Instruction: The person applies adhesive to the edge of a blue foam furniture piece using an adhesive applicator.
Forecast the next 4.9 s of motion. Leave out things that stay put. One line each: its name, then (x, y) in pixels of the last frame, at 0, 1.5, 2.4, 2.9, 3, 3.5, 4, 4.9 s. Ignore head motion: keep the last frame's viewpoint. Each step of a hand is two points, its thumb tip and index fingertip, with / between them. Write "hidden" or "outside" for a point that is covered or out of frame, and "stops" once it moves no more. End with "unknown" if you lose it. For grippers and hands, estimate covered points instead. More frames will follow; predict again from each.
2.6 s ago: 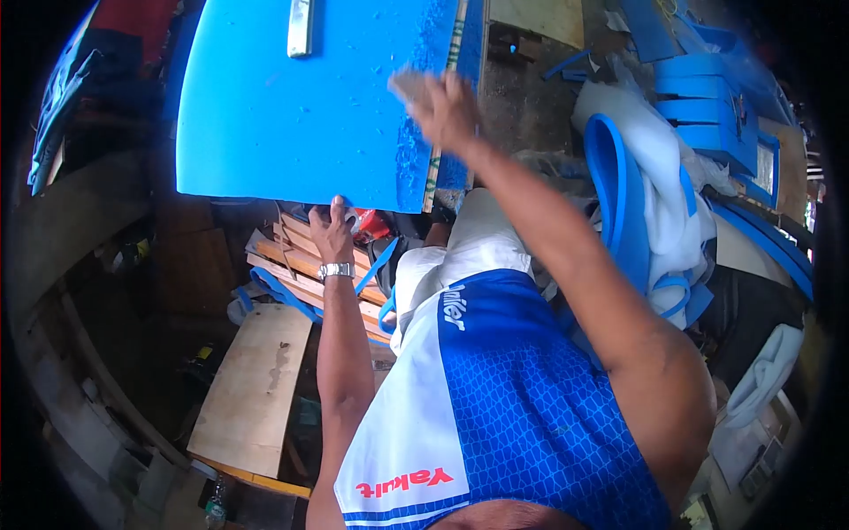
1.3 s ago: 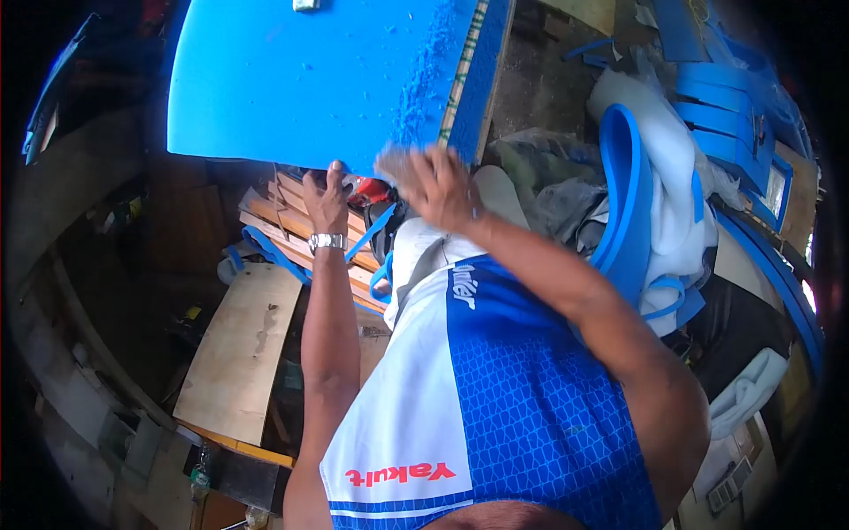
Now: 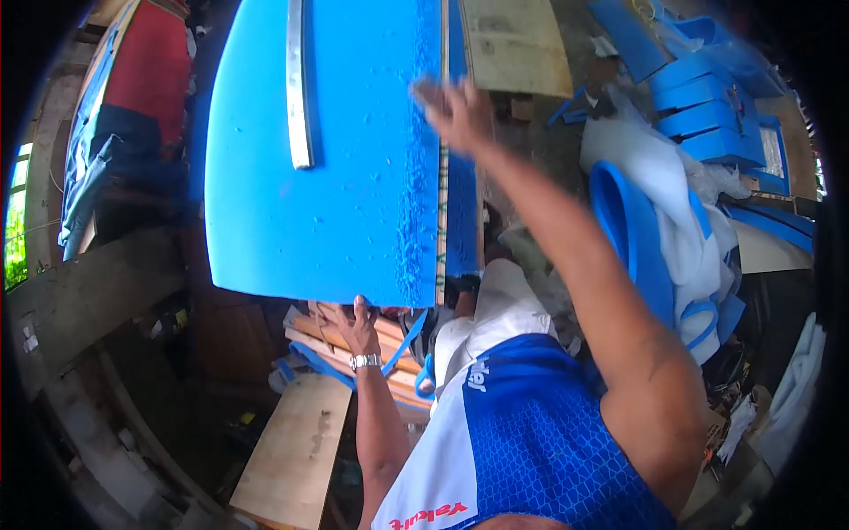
small rectangular wooden block (applicator): (428, 95) (411, 190) (455, 212) (442, 5) outside (421, 4) (426, 222) (428, 160)
left hand: (358, 299)/(339, 289) (367, 299)/(353, 298) (371, 247)/(337, 235) (381, 242)/(344, 231) (380, 241)/(344, 231) (381, 237)/(345, 231) (381, 247)/(346, 233) (388, 272)/(356, 250)
right hand: (428, 109)/(443, 82) (419, 210)/(425, 180) (461, 235)/(466, 194) (444, 18)/outside outside (416, 15)/outside (436, 230)/(425, 203) (430, 177)/(431, 144)

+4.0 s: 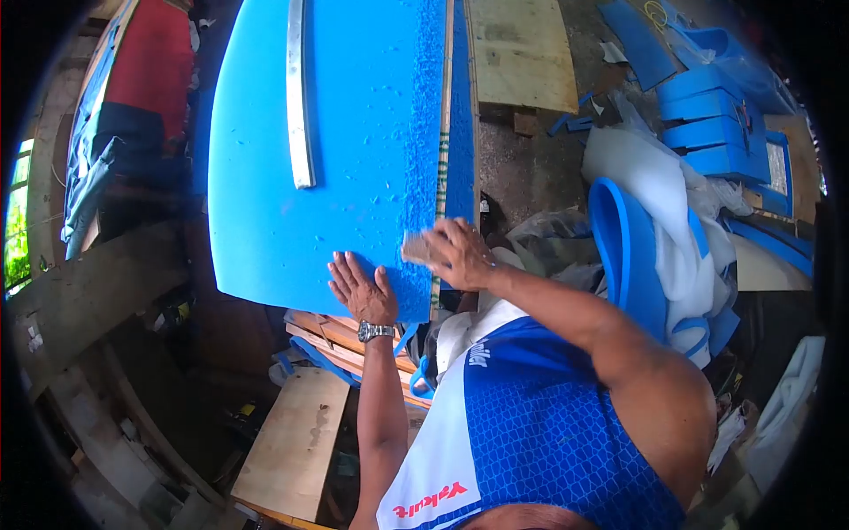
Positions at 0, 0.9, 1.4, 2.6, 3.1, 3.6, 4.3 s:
small rectangular wooden block (applicator): (422, 249) (425, 191) (415, 311) outside (437, 177) outside outside
left hand: (380, 268)/(346, 254) (386, 291)/(356, 270) (357, 285)/(347, 262) (404, 293)/(364, 291) (384, 273)/(355, 279) (414, 95)/(373, 89) (415, 92)/(373, 92)
right hand: (432, 256)/(421, 231) (427, 207)/(429, 175) (430, 323)/(423, 301) outside (454, 166)/(425, 162) outside outside

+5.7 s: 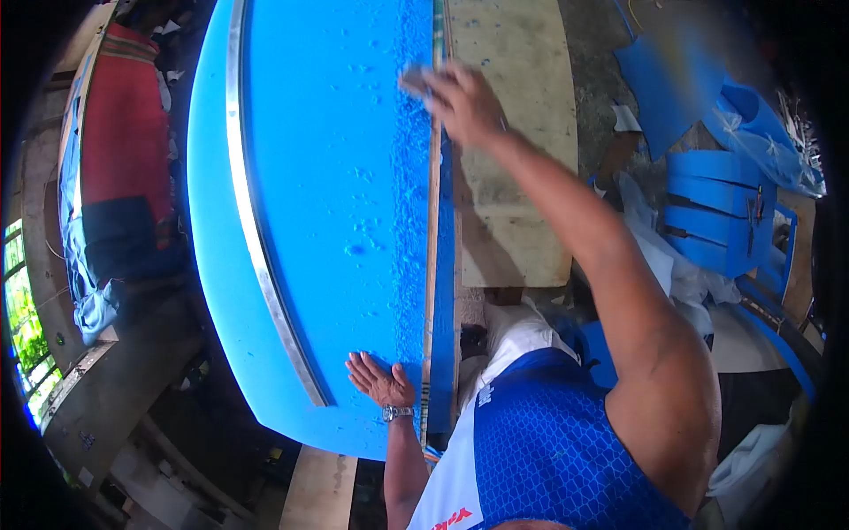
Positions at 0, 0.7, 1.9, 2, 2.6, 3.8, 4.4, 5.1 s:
small rectangular wooden block (applicator): (418, 83) (407, 182) (400, 193) (396, 246) (411, 448) (422, 470) (402, 461) (398, 465)
left hand: (398, 363)/(360, 353) (396, 366)/(361, 358) (389, 377)/(360, 364) (386, 399)/(360, 387) (379, 461)/(371, 455) (299, 452)/(284, 445) (316, 444)/(299, 432) (286, 413)/(270, 393)
right hand: (428, 101)/(420, 76) (426, 199)/(405, 185) (410, 213)/(404, 194) (407, 262)/(401, 245) (426, 450)/(411, 446) (430, 473)/(420, 465) (406, 466)/(410, 459) (392, 468)/(406, 470)

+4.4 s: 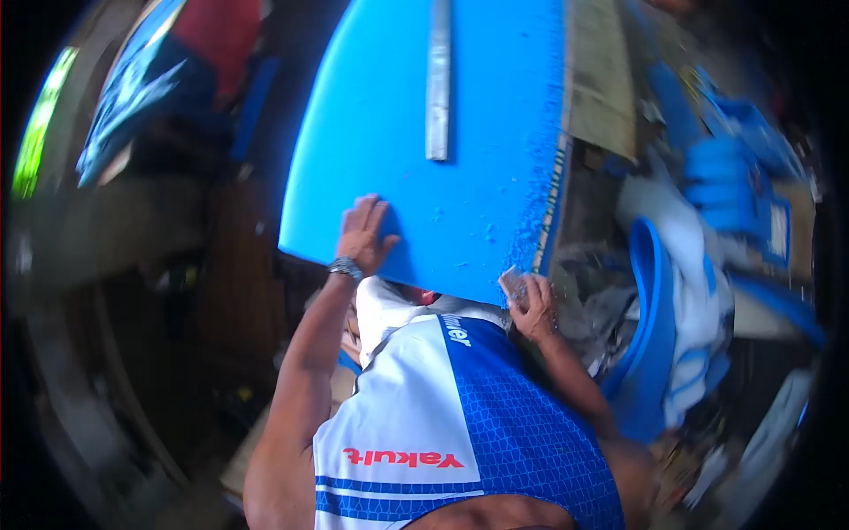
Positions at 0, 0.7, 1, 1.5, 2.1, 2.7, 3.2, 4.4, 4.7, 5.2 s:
small rectangular wooden block (applicator): (513, 285) (501, 301) (462, 358) (500, 330) (458, 326) (434, 307) (317, 283) (286, 264) (344, 280) (322, 269)
left hand: (396, 238)/(384, 203) (357, 201)/(353, 162) (350, 203)/(358, 165) (361, 208)/(389, 169) (366, 215)/(395, 173) (370, 212)/(397, 172) (411, 237)/(447, 205) (419, 238)/(453, 208) unknown
right hand: (514, 301)/(528, 275) (487, 313)/(513, 309) (452, 347)/(469, 353) (492, 329)/(498, 323) (455, 320)/(452, 314) (425, 302)/(427, 295) (308, 279)/(326, 281) (280, 260)/(296, 264) (329, 270)/(349, 276) (308, 259)/(327, 274)

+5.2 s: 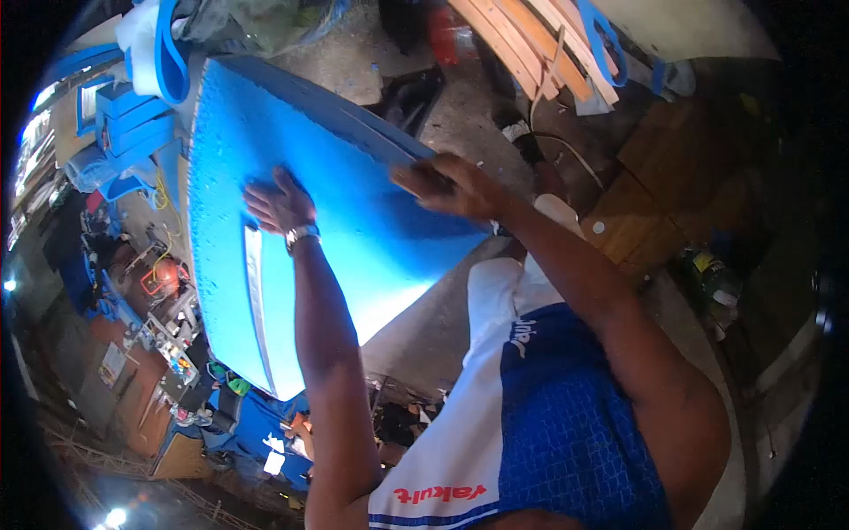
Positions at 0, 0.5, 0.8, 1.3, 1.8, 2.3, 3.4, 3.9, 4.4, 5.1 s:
small rectangular wooden block (applicator): (418, 179) (297, 55) (237, 57) (435, 167) (297, 83) (251, 49) (431, 182) (379, 150) (392, 161) (519, 233)
right hand: (427, 206)/(418, 165) (287, 65)/(285, 59) (239, 64)/(242, 60) (433, 171)/(421, 154) (289, 87)/(292, 85) (249, 59)/(252, 58) (435, 199)/(420, 169) (386, 170)/(370, 147) (404, 190)/(385, 155) (520, 247)/(514, 221)

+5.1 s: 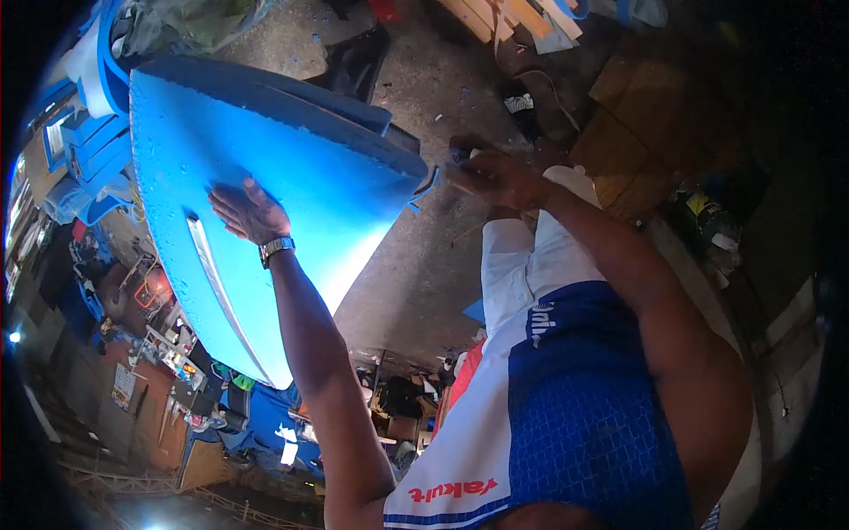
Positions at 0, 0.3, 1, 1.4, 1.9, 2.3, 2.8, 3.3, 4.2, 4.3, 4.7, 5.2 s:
small rectangular wooden block (applicator): (463, 176) (416, 181) (473, 113) (447, 133) (486, 182) (484, 176) (497, 124) (399, 119) (320, 54) stops
right hand: (467, 192)/(456, 163) (432, 187)/(412, 157) (468, 119)/(462, 95) (392, 86)/(397, 82) (411, 144)/(418, 128) (378, 148)/(400, 130) (419, 101)/(446, 74) (333, 67)/(333, 61) (432, 68)/(440, 68) (429, 75)/(434, 74) (411, 42)/(415, 38) (307, 47)/(301, 44)

